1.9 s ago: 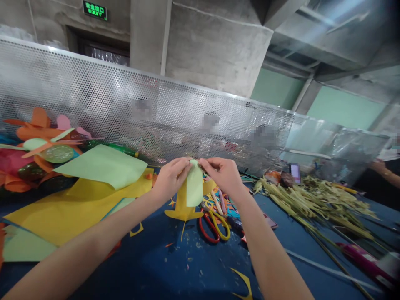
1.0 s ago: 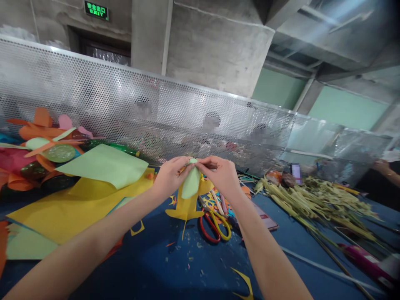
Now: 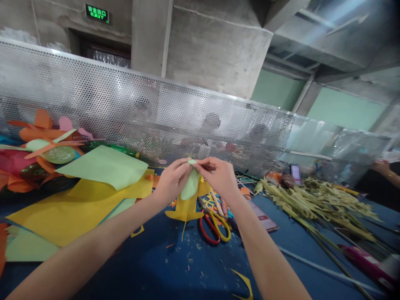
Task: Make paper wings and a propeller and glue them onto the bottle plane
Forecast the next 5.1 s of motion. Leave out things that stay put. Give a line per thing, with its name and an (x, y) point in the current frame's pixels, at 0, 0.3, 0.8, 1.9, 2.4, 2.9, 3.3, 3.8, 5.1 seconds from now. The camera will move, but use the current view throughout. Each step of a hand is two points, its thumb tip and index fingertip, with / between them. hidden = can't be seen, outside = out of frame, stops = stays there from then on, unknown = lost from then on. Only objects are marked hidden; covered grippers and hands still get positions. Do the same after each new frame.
left hand: (190, 170)/(195, 170) (190, 170)/(193, 173) (191, 169)/(192, 171) (190, 168)/(189, 169) (190, 166)/(189, 170) (190, 168)/(190, 170) (191, 167)/(189, 162) (190, 167)/(188, 166) (188, 167)/(188, 166)

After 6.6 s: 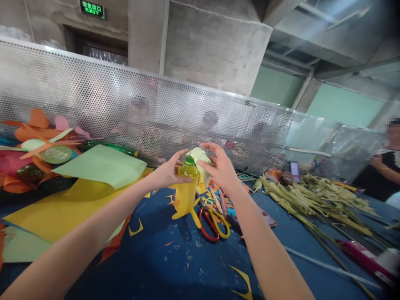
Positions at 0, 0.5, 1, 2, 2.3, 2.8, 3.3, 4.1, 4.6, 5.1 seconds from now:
light green paper strip: (201, 162) (210, 159) (178, 205) (188, 242) (189, 251) (188, 263) (188, 267) stops
yellow paper-covered bottle plane: (186, 190) (175, 168) (180, 177) stops
pink pen: (222, 201) (222, 201) (222, 201) (222, 201) (222, 201) (217, 178) (184, 181) (195, 225) (197, 231) (197, 227)
left hand: (192, 180)/(188, 151) (173, 160)/(162, 152) (174, 183)/(168, 178) (178, 241)/(190, 245) (184, 256)/(192, 256) (181, 275)/(196, 262) (181, 281)/(192, 266) (184, 245)/(185, 240) (182, 238)/(183, 245) (184, 238)/(187, 246)
right hand: (201, 162)/(203, 146) (213, 164)/(206, 145) (175, 239)/(167, 231) unknown

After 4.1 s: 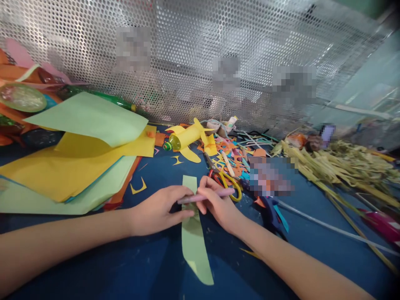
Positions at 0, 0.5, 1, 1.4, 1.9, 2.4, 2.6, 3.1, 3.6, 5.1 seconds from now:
light green paper strip: (193, 232) (193, 233) (193, 232) (194, 233) (188, 235) (191, 233) (189, 233) (191, 231) (190, 228) (190, 225)
pink pen: (207, 196) (210, 203) (210, 199) (209, 197) (220, 193) (213, 198) (215, 195) (213, 197) (207, 198) (202, 200)
left hand: (191, 211)/(192, 206) (189, 204)/(189, 210) (190, 204)/(194, 212) (191, 202)/(193, 200) (189, 226)/(190, 198) (192, 230)/(192, 193) (191, 231)/(191, 192) (192, 227)/(189, 187) (192, 226)/(183, 190) (192, 224)/(190, 189)
right hand: (198, 187)/(204, 195) (191, 194)/(197, 199) (192, 190)/(199, 200) (202, 182)/(203, 196) (210, 181)/(211, 194) (199, 184)/(209, 197) (206, 181)/(212, 194) (203, 183)/(209, 197) (195, 188)/(201, 197) (191, 191)/(200, 201)

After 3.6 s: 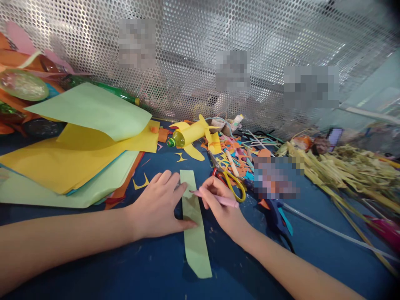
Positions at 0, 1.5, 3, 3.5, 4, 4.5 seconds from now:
pink pen: (216, 198) (210, 199) (216, 195) (220, 192) (216, 185) (211, 191)
left hand: (196, 225)/(188, 188) (196, 223)/(195, 187) (196, 224)/(195, 187) (196, 224)/(195, 187) (196, 225)/(190, 179) (196, 226)/(189, 178)
right hand: (201, 187)/(207, 196) (196, 190)/(205, 200) (203, 183)/(213, 196) (211, 179)/(216, 193) (212, 175)/(212, 183) (205, 181)/(214, 192)

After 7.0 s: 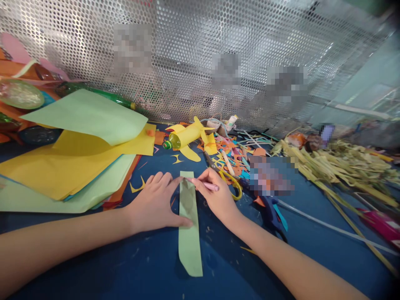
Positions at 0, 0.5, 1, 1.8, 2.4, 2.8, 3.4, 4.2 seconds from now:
pink pen: (202, 183) (205, 182) (208, 184) (212, 189) (211, 183) (209, 181) (214, 180) (206, 192)
right hand: (194, 179)/(200, 184) (196, 178)/(203, 183) (202, 179)/(209, 186) (207, 184)/(215, 191) (205, 175)/(211, 182) (203, 176)/(208, 183) (213, 170)/(211, 178) (196, 193)/(197, 193)

